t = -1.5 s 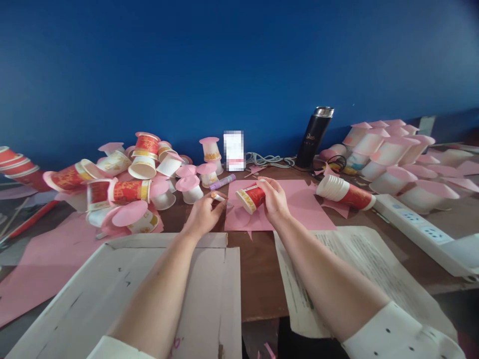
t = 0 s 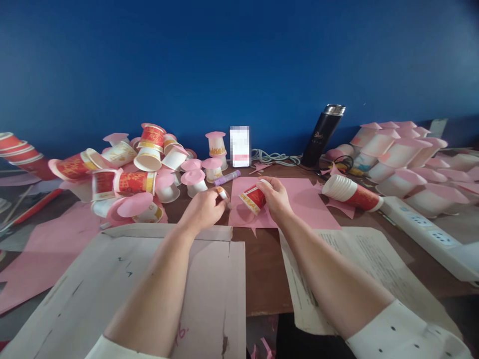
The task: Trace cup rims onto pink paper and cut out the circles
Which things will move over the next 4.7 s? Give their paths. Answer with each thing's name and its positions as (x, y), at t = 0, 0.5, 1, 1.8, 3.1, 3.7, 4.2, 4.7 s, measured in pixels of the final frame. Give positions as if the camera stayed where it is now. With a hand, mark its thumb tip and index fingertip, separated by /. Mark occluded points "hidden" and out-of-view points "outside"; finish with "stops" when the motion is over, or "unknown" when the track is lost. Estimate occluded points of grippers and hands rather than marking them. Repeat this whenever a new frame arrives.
red paper cup: (254, 198) (256, 188) (257, 186) (251, 185) hidden (319, 172) stops
white marker pen: (222, 194) (211, 180) (215, 173) (195, 173) (211, 185) (250, 169) (261, 172) (278, 164)
left hand: (227, 198)/(228, 200) (221, 187)/(223, 182) (221, 182)/(218, 182) (204, 175)/(202, 183) (219, 186)/(212, 197) (216, 187)/(218, 185) (217, 192)/(219, 188) (225, 191)/(227, 189)
right hand: (258, 183)/(260, 180) (269, 173)/(268, 171) (267, 174)/(273, 168) (267, 170)/(262, 176) unknown

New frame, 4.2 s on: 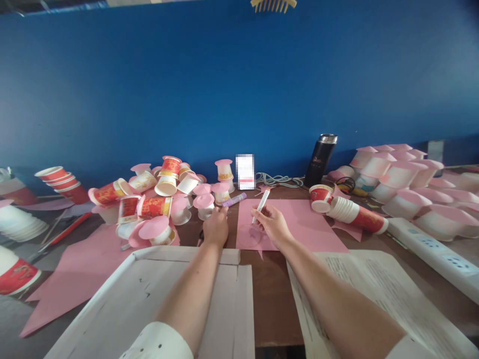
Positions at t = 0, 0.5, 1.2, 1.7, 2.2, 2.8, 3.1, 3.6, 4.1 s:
white marker pen: (261, 204) (274, 200) (265, 204) (259, 208) (247, 206) (228, 211) stops
black-handled scissors: (201, 236) (201, 236) (201, 236) (201, 236) (209, 229) (217, 222) (218, 223) (225, 213) (263, 203)
left hand: (226, 214)/(227, 211) (233, 214)/(234, 212) (239, 217)/(240, 214) (241, 218)/(243, 215) (235, 219)/(237, 218) (219, 229)/(213, 228) (217, 230)/(214, 229) (230, 207)/(225, 207) (239, 221)/(237, 223)
right hand: (252, 210)/(254, 210) (261, 201)/(258, 206) (253, 206)/(252, 210) (248, 210)/(249, 213) (245, 212)/(246, 214) (247, 217)/(244, 219) (247, 218)/(244, 221) (237, 225)/(234, 224) (257, 210)/(256, 208)

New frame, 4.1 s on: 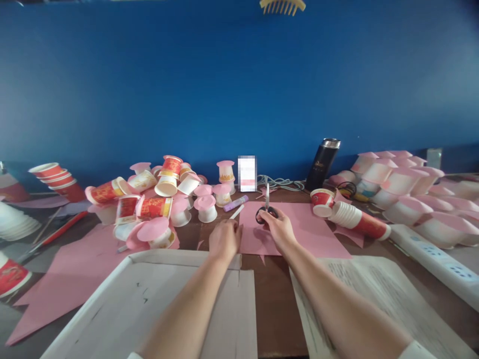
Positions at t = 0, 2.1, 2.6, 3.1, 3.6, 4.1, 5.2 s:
black-handled scissors: (267, 206) (275, 195) (275, 197) (264, 200) (251, 203) (246, 211) (249, 210)
pink paper sheet with traced circle: (293, 228) hidden (260, 197) (215, 188) (209, 186) (213, 185) (217, 186)
right hand: (260, 213)/(259, 211) (267, 213)/(268, 200) (269, 210)/(270, 198) (261, 213)/(258, 203) (257, 218)/(248, 207) (248, 224)/(244, 221) (247, 221)/(245, 220)

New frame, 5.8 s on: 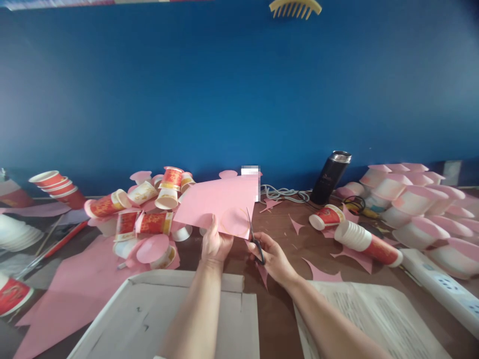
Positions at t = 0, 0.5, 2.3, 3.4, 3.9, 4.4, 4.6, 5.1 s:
pink paper sheet with traced circle: (219, 205) (219, 204) (228, 204) (227, 203) (227, 203) (230, 202) stops

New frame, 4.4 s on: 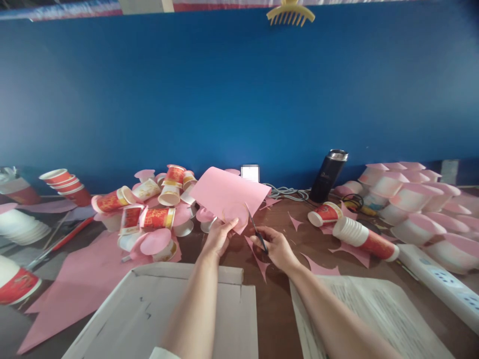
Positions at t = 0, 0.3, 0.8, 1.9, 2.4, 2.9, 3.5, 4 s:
pink paper sheet with traced circle: (230, 197) (230, 197) (231, 195) (236, 198) (237, 198) (238, 197) (241, 200) (241, 200)

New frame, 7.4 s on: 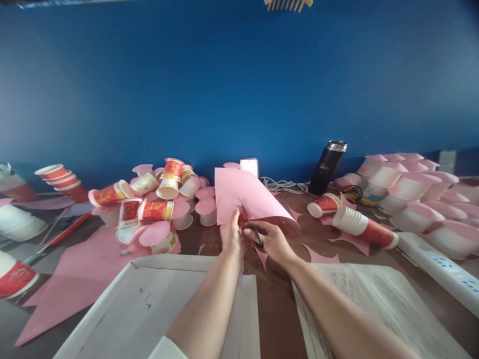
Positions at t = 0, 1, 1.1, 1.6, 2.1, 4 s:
right hand: (245, 231)/(243, 227) (248, 227)/(243, 217) (248, 227)/(243, 218) (252, 227)/(251, 234) (253, 225)/(251, 235) (245, 233)/(243, 239)

